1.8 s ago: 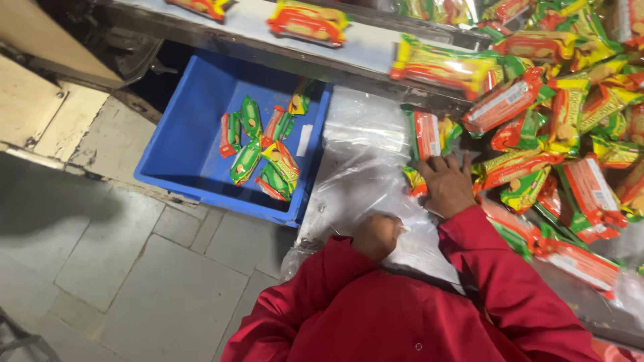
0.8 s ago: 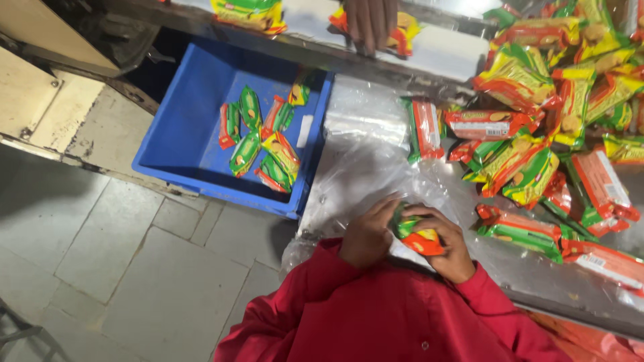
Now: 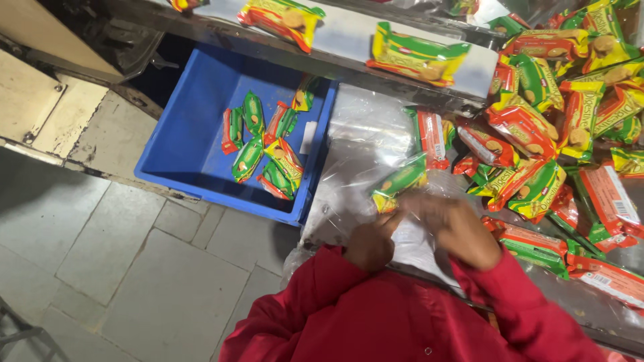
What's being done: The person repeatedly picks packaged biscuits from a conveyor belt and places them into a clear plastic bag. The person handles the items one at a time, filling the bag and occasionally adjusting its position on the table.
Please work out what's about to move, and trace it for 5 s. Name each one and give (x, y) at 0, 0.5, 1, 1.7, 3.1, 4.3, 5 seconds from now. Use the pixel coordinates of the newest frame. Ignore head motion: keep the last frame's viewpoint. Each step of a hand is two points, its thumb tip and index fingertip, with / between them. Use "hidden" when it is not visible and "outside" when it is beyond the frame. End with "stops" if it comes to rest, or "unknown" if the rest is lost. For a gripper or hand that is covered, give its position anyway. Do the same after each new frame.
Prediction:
clear plastic bag: (397, 201) (403, 205) (409, 199) (412, 198) (423, 198) (424, 198) (422, 193)
red, green and yellow biscuit packet: (431, 139) (454, 134) (446, 222) (425, 232) (429, 191) stops
red, green and yellow biscuit packet: hidden hidden (535, 158) (535, 158) (526, 139) (522, 225) (448, 232)
left hand: (390, 240)/(405, 210) (386, 239)/(402, 209) (402, 228)/(416, 194) (392, 221)/(407, 194) (411, 234)/(432, 216) (409, 248)/(413, 237) (414, 237)/(425, 204)
right hand: (428, 219)/(409, 201) (442, 146)/(467, 109) (451, 239)/(472, 216) (429, 262)/(423, 214) (515, 165)/(541, 135) (494, 245)/(534, 203) (448, 245)/(468, 225)

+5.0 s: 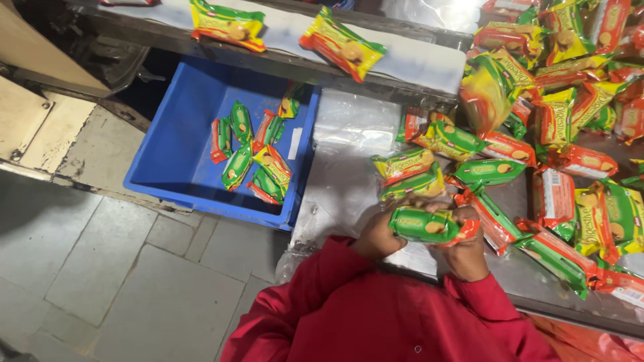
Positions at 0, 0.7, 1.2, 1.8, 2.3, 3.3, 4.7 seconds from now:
clear plastic bag: (408, 191) (409, 184) (438, 200) outside hidden hidden hidden
clear plastic bag: hidden hidden hidden (350, 178) (365, 190) (378, 198) (376, 198)
red, green and yellow biscuit packet: (404, 163) (400, 152) (403, 178) outside hidden hidden hidden
red, green and yellow biscuit packet: (413, 185) (409, 174) (435, 196) outside hidden hidden hidden
red, green and yellow biscuit packet: (433, 225) (419, 196) (480, 214) outside hidden hidden hidden
red, green and yellow biscuit packet: (453, 139) (453, 139) (453, 139) (453, 139) (441, 132) (407, 225) (368, 157)
left hand: (403, 235)/(411, 202) (404, 234)/(423, 228) (408, 255)/(409, 254) (389, 218)/(388, 221) (381, 224)/(380, 219) (360, 221)/(369, 215) (372, 228)/(389, 215)
right hand: (434, 239)/(452, 218) (421, 230)/(431, 208) (438, 221)/(480, 201) (572, 179)/(593, 175) (443, 169)/(443, 145) (399, 236)/(416, 227) (429, 172)/(430, 137)

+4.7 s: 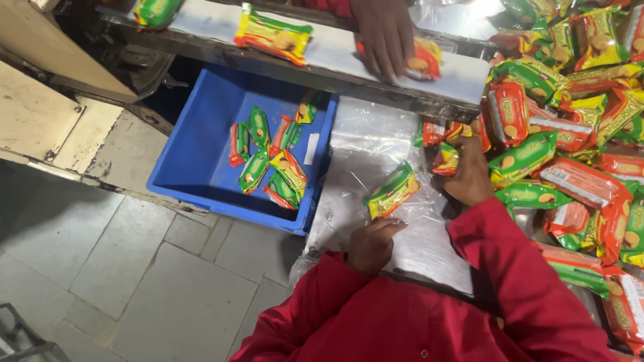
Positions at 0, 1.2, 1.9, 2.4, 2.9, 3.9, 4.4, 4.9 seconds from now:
clear plastic bag: (392, 206) (398, 204) (396, 205) (395, 206) (395, 205) (400, 198) (613, 199) hidden
clear plastic bag: hidden hidden hidden hidden hidden hidden (368, 189) (374, 202)
red, green and yellow biscuit packet: (392, 191) (392, 191) (392, 191) (392, 191) (392, 191) (392, 174) (620, 157) hidden
red, green and yellow biscuit packet: (448, 159) (396, 194) (396, 194) (396, 194) (396, 194) (393, 191) (601, 192) hidden
red, green and yellow biscuit packet: (504, 244) (504, 244) (427, 252) (458, 231) (465, 228) (415, 213) (641, 240) hidden
left hand: (387, 237)/(405, 224) (392, 245)/(406, 212) (392, 248)/(404, 216) (390, 247)/(406, 210) (388, 242)/(401, 212) (396, 245)/(414, 234) (407, 243)/(406, 234) (411, 248)/(406, 242)
right hand: (448, 180)/(450, 145) (455, 253)/(463, 230) (436, 273)/(431, 238) (483, 249)/(492, 226) (446, 245)/(465, 213) (403, 249)/(413, 227) (595, 223)/outside (485, 224)/(491, 212)

